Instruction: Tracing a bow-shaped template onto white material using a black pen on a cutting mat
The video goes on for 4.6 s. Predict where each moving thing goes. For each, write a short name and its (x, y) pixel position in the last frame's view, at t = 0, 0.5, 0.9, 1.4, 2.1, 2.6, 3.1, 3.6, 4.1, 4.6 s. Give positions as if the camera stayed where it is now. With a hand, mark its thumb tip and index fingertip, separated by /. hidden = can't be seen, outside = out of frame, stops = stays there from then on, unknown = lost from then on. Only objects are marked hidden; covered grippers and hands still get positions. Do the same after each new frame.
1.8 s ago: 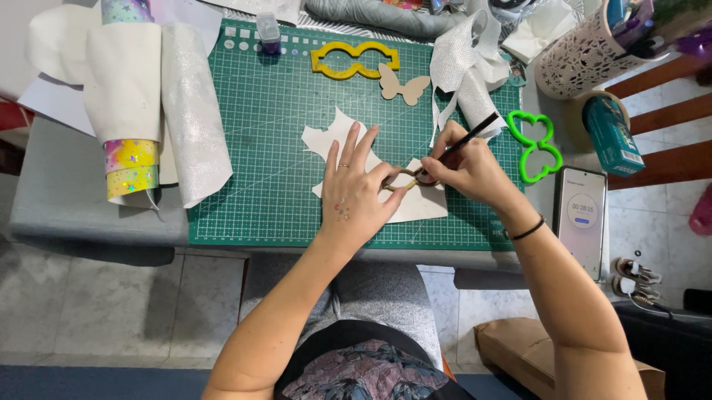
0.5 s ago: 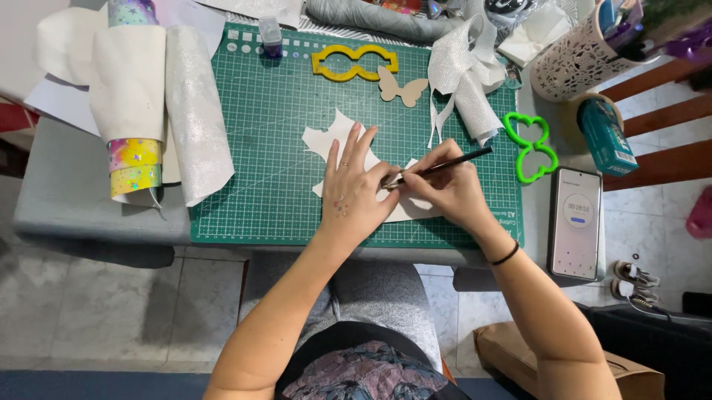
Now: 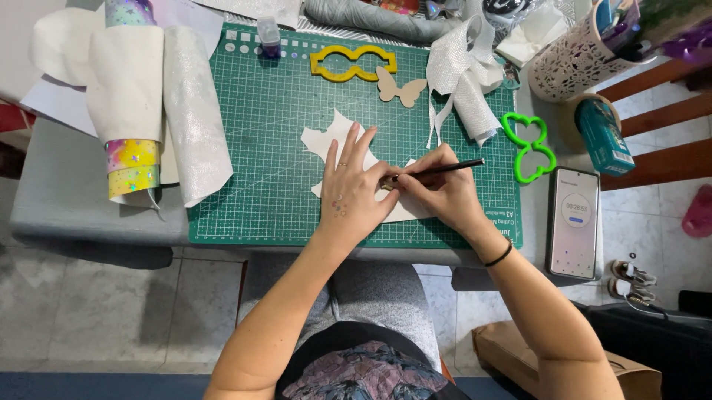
olive-brown bow-shaped template: (392, 181) (409, 177) (410, 177) (411, 178) (316, 134) (317, 172) (346, 210) (368, 199) (374, 187) (373, 194)
black pen: (438, 170) (461, 169) (465, 164) (484, 165) (564, 227) (540, 230) (478, 232) (478, 226) (438, 201) (437, 204)
irregular white material scrap: (384, 193) (384, 193) (384, 193) (384, 193) (384, 193) (384, 193) (386, 187) (389, 201) (383, 207) (381, 208)
left hand: (399, 190)/(392, 174) (401, 191)/(393, 175) (402, 192)/(394, 174) (402, 192)/(393, 176) (304, 154)/(289, 135) (304, 191)/(290, 167) (337, 228)/(326, 201) (356, 214)/(350, 185) (362, 196)/(359, 174) (358, 209)/(359, 180)
right hand: (401, 179)/(421, 170) (425, 174)/(444, 170) (429, 169)/(448, 164) (450, 167)/(468, 165) (538, 201)/(556, 210) (511, 204)/(516, 203) (459, 210)/(458, 190) (451, 206)/(452, 192) (405, 196)/(406, 178) (406, 195)/(404, 185)

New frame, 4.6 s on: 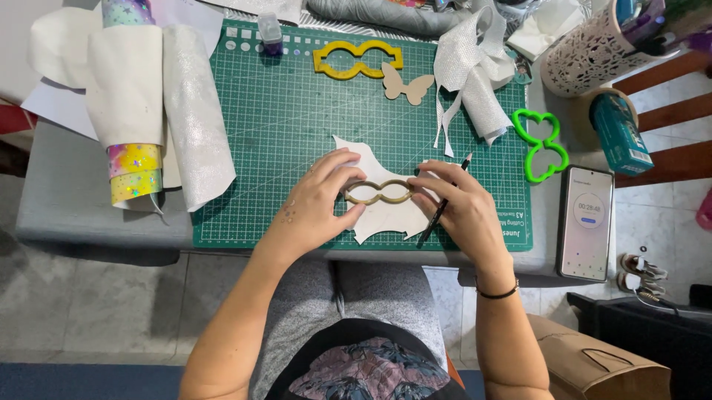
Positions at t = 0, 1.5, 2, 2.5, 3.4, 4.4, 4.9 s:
olive-brown bow-shaped template: (378, 192) (390, 177) (398, 180) stops
black pen: (444, 202) (450, 203) (460, 201) stops
irregular white material scrap: (387, 208) (408, 202) stops
left hand: (363, 208)/(364, 178) (386, 192)/(381, 153) (387, 191)/(380, 161) (388, 190)/(382, 166) (387, 189)/(382, 164) (381, 186)/(378, 166) (380, 187)/(379, 168)
right hand: (412, 194)/(410, 183) (417, 188)/(423, 177) (427, 187)/(431, 176) (430, 191)/(434, 179) stops

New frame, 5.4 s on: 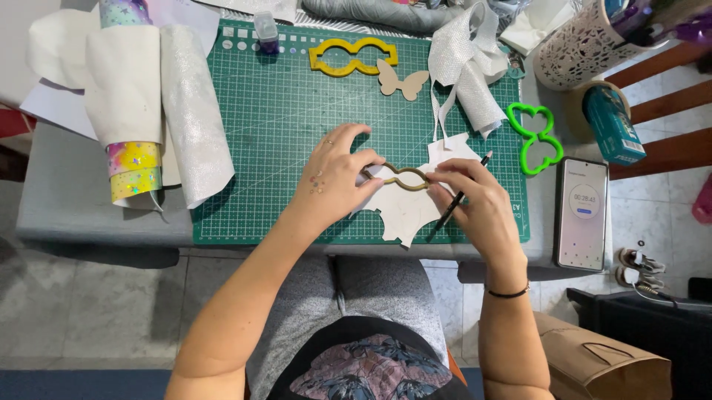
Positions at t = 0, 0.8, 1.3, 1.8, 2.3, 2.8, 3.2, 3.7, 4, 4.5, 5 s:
olive-brown bow-shaped template: (396, 176) (374, 171) (370, 170) (373, 171) (395, 176) (393, 176) (395, 176) (387, 175) (374, 172) (382, 174) (393, 176)
black pen: (461, 194) (418, 175) (410, 178) (418, 172) (436, 143) (448, 154) (460, 157) (433, 168) (417, 173) (420, 170) (438, 175)
right hand: (430, 186)/(427, 176) (381, 168)/(399, 169) (372, 171)/(389, 171) (383, 170)/(399, 170) (401, 164)/(412, 159) (413, 177)/(424, 169) (427, 175)/(438, 167) (391, 175)/(403, 166) (380, 176)/(391, 170) (387, 173)/(396, 167) (403, 178)/(414, 174)

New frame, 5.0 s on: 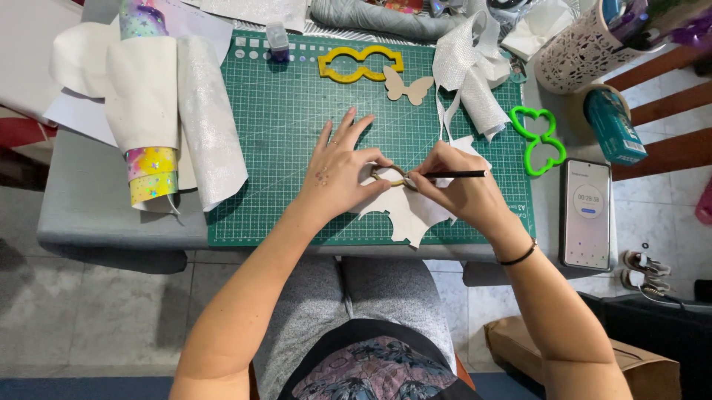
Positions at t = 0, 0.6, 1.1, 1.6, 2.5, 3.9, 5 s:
olive-brown bow-shaped template: (403, 177) (405, 178) (389, 137) (380, 177) (395, 190) (391, 187) (373, 182)
black pen: (447, 174) (472, 174) (564, 176) (524, 226) (457, 210) (454, 209) (417, 180)
left hand: (390, 186)/(388, 165) (390, 185)/(387, 166) (371, 149)/(368, 128) (367, 186)/(360, 167) (378, 196)/(379, 177) (374, 192)/(376, 172) (374, 197)/(371, 175)
right hand: (413, 178)/(424, 174) (439, 181)/(453, 178) (515, 160)/(539, 156) (497, 181)/(476, 177) (427, 201)/(429, 190) (423, 198)/(424, 187) (380, 180)/(400, 177)

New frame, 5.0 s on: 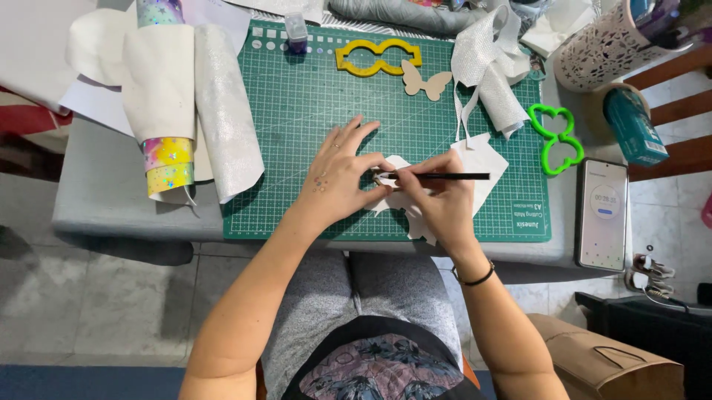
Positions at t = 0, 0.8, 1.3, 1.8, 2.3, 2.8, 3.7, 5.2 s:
olive-brown bow-shaped template: (389, 178) (383, 178) (395, 181) (406, 184) (404, 184) (406, 184) (386, 177) (407, 183)
black pen: (436, 176) (425, 180) (438, 170) (454, 155) (463, 164) (472, 171) (426, 177) (503, 182)
right hand: (398, 175)/(418, 173) (388, 172)/(405, 175) (402, 177)/(418, 173) (416, 171)/(429, 167) (426, 181)/(440, 176) (438, 182)/(452, 176) (390, 178)/(404, 175) (462, 181)/(480, 175)

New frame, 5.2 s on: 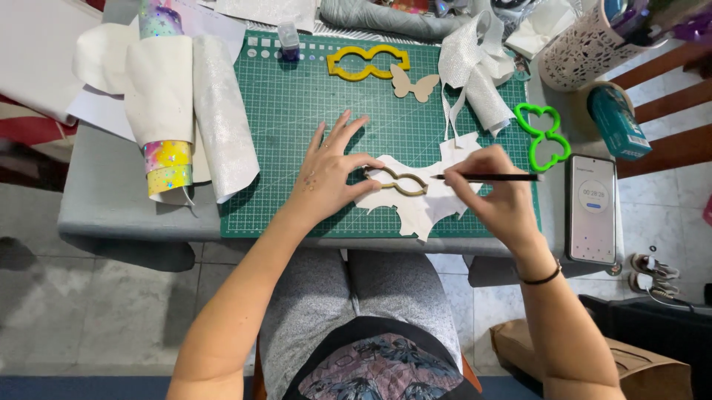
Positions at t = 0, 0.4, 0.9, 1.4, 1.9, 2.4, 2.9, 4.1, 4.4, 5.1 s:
olive-brown bow-shaped template: (396, 181) (373, 166) (386, 196) (388, 198) (391, 203) (397, 197) (385, 196) stops
black pen: (486, 177) (516, 207) (451, 210) (452, 211) (452, 226) (455, 226) (447, 206) stops
left hand: (382, 186)/(380, 167) (362, 177)/(351, 158) (374, 202)/(369, 182) (375, 203)/(372, 184) (379, 203)/(381, 184) (377, 202)/(382, 167) (379, 209)/(377, 176) (371, 203)/(367, 184) stops
right hand: (447, 176)/(464, 170) (489, 185)/(487, 173) (417, 205)/(418, 190) (418, 210)/(422, 199) (417, 220)/(424, 214) (421, 215)/(430, 210) (418, 199)/(419, 188) stops

